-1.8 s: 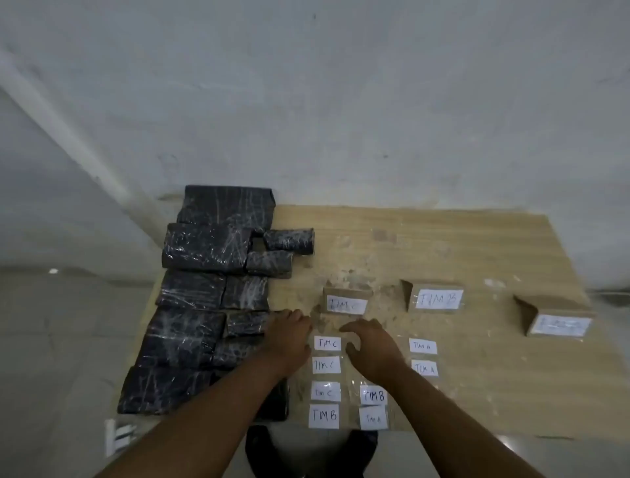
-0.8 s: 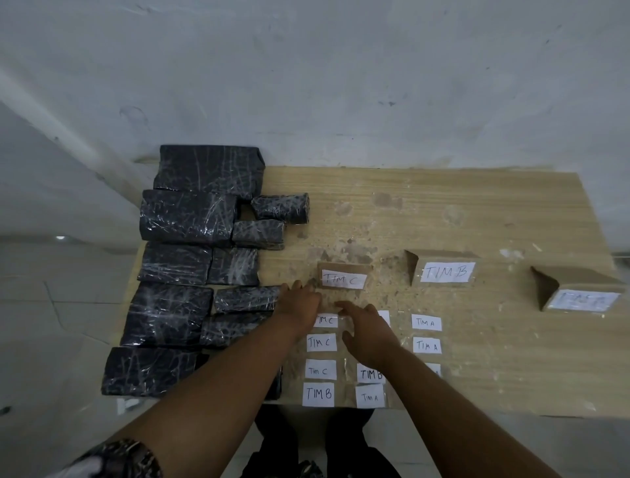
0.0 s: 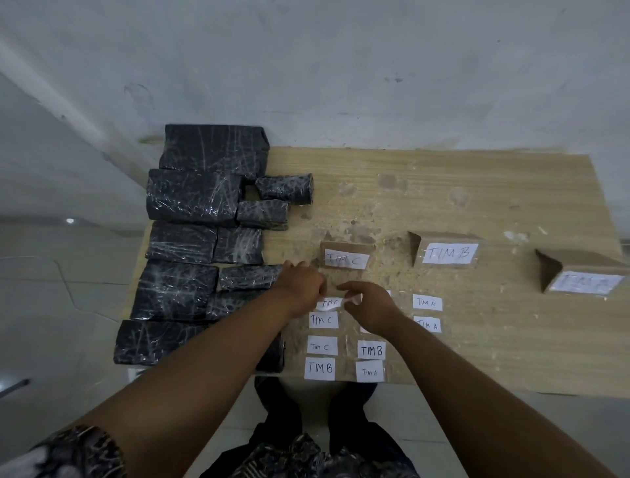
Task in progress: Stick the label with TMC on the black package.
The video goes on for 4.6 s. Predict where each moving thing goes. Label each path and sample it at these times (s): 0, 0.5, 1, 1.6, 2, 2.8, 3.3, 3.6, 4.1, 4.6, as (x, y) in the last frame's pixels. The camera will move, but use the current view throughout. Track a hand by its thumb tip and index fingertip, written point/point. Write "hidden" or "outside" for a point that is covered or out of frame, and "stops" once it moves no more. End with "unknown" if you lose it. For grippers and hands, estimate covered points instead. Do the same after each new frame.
white TIM C label: (329, 304) (327, 290) (283, 286) (228, 264) (247, 272) (250, 271) stops
left hand: (319, 292)/(322, 295) (310, 284)/(311, 279) (274, 293)/(273, 297) (213, 263)/(214, 263) (236, 273)/(229, 274) (228, 280)/(223, 266) (246, 277)/(252, 263) (244, 277)/(247, 269) (235, 284)/(246, 272) (281, 313)/(285, 291)
right hand: (348, 304)/(340, 289) (343, 285)/(342, 287) (302, 282)/(302, 281) (248, 263)/(252, 267) (265, 272)/(267, 274) (279, 271)/(278, 263) (274, 276)/(274, 267) (278, 276)/(279, 265) (324, 305)/(322, 287) (325, 324)/(333, 307)

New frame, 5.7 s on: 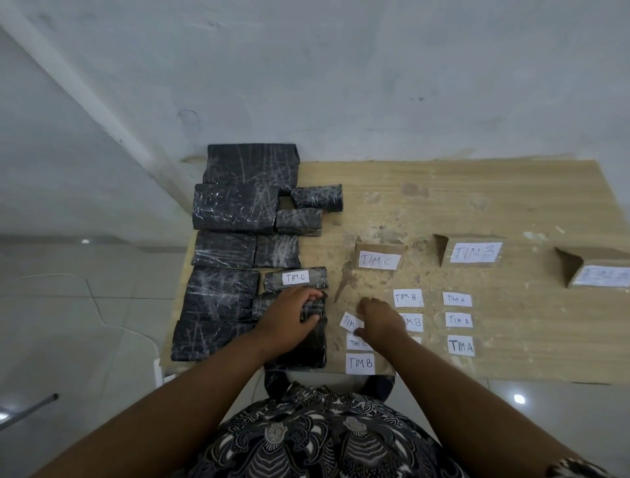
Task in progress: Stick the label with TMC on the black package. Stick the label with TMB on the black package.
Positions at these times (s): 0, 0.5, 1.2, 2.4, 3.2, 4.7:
white TIM C label: (351, 322) (348, 309) (285, 283) (281, 302) stops
left hand: (317, 315)/(320, 294) (309, 302)/(310, 282) (270, 283)/(273, 285) (261, 304)/(262, 291) (267, 308)/(271, 289) (323, 321)/(326, 312)
right hand: (354, 333)/(361, 314) (354, 309)/(367, 310) (300, 281)/(304, 284) (303, 305)/(300, 301) (313, 311)/(308, 292) (365, 343)/(365, 334)

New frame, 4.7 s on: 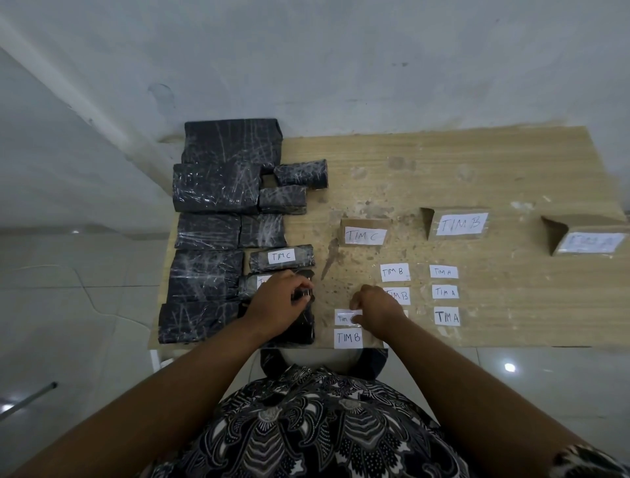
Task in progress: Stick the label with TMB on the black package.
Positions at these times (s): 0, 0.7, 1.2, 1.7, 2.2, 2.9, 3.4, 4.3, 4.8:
white TIM C label: (346, 317) (357, 283) (346, 278) (323, 281) (273, 314) (271, 322) stops
left hand: (309, 298)/(312, 288) (307, 284)/(312, 274) (333, 265)/(327, 264) (301, 271)/(303, 269) (256, 314)/(251, 315) (256, 320)/(246, 318) (264, 326)/(268, 306) (249, 321)/(254, 326) (244, 327)/(247, 330)
right hand: (353, 318)/(353, 310) (363, 287)/(364, 273) (356, 280)/(356, 269) (338, 276)/(339, 277) (298, 308)/(301, 310) (294, 310)/(311, 310) (285, 321)/(285, 307) (299, 320)/(297, 311) (318, 327)/(306, 311)

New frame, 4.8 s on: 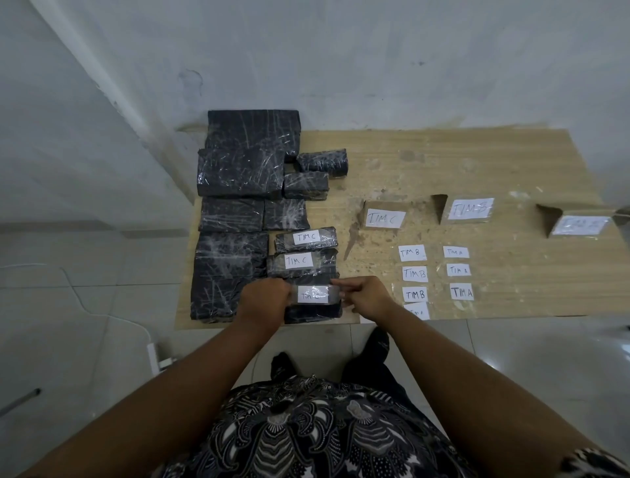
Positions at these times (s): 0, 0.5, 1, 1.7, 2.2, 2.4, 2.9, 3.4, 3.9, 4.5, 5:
white TIM C label: (313, 294) (332, 293) (319, 295) stops
white TIM B label: (365, 319) (365, 319) (365, 319) (368, 316) (370, 319) (371, 319) (370, 315) (381, 317) (382, 325) (378, 276) (342, 242)
left hand: (280, 299)/(283, 302) (331, 301)/(329, 281) (314, 308)/(318, 284) (339, 298)/(339, 273) (349, 274)/(348, 257) (355, 263)/(352, 248) (374, 284)/(375, 272) (385, 314)/(383, 307) (387, 318)/(388, 312) (382, 264)/(379, 265) (335, 245)/(329, 247)
right hand: (348, 300)/(336, 285) (365, 299)/(356, 289) (387, 306)/(376, 292) (381, 318)/(380, 303) (384, 313)/(380, 309) (392, 312)/(385, 307) (396, 308)/(389, 305) (409, 306)/(407, 296) (411, 306)/(408, 306) (402, 270)/(401, 280) (354, 228)/(353, 235)

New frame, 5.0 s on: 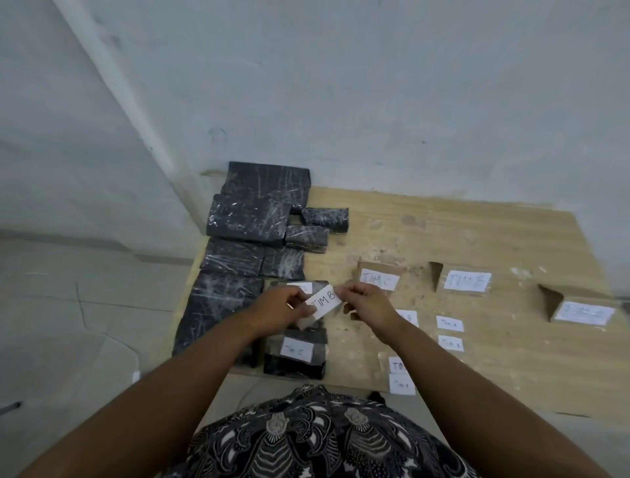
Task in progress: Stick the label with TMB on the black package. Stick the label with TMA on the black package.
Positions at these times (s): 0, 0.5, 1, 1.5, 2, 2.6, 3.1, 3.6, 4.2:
white TIM B label: (323, 301) (217, 316) (207, 336) (209, 339) (206, 339) (211, 340) stops
left hand: (314, 304)/(309, 304) (197, 311)/(193, 314) (190, 330)/(181, 336) (191, 335)/(181, 328) (197, 336)/(207, 324) (185, 339)/(195, 331) (210, 340)/(223, 331) (303, 345)/(316, 338) (358, 364)/(374, 358)
right hand: (336, 289)/(335, 295) (236, 319)/(238, 320) (229, 337)/(232, 342) (234, 342)/(233, 345) (213, 338)/(221, 342) (241, 342)/(241, 349) (280, 335)/(276, 336) (393, 368)/(387, 361) (399, 391)/(400, 369)

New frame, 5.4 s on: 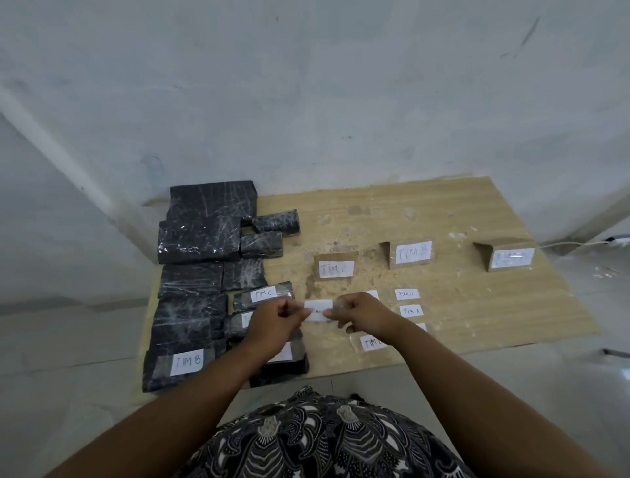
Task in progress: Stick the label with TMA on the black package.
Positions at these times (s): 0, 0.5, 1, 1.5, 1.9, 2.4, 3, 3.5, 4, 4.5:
white TIM A label: (318, 310) (240, 302) (183, 286) (170, 312) (170, 320) (182, 322) (181, 320) (181, 321) (165, 321) (165, 321)
left hand: (309, 311)/(304, 312) (217, 308)/(216, 306) (157, 290)/(157, 288) (148, 312)/(148, 312) (151, 320)/(151, 324) (165, 322)/(161, 324) (173, 329)/(166, 321) (146, 338)/(152, 332) (142, 325)/(144, 321) (189, 334)/(193, 330)
right hand: (324, 313)/(332, 320) (258, 307)/(259, 308) (209, 281)/(213, 290) (193, 310)/(197, 309) (192, 320)/(193, 319) (204, 307)/(211, 316) (190, 321)/(198, 317) (208, 312)/(212, 319) (214, 300)/(214, 305) (281, 319)/(276, 323)

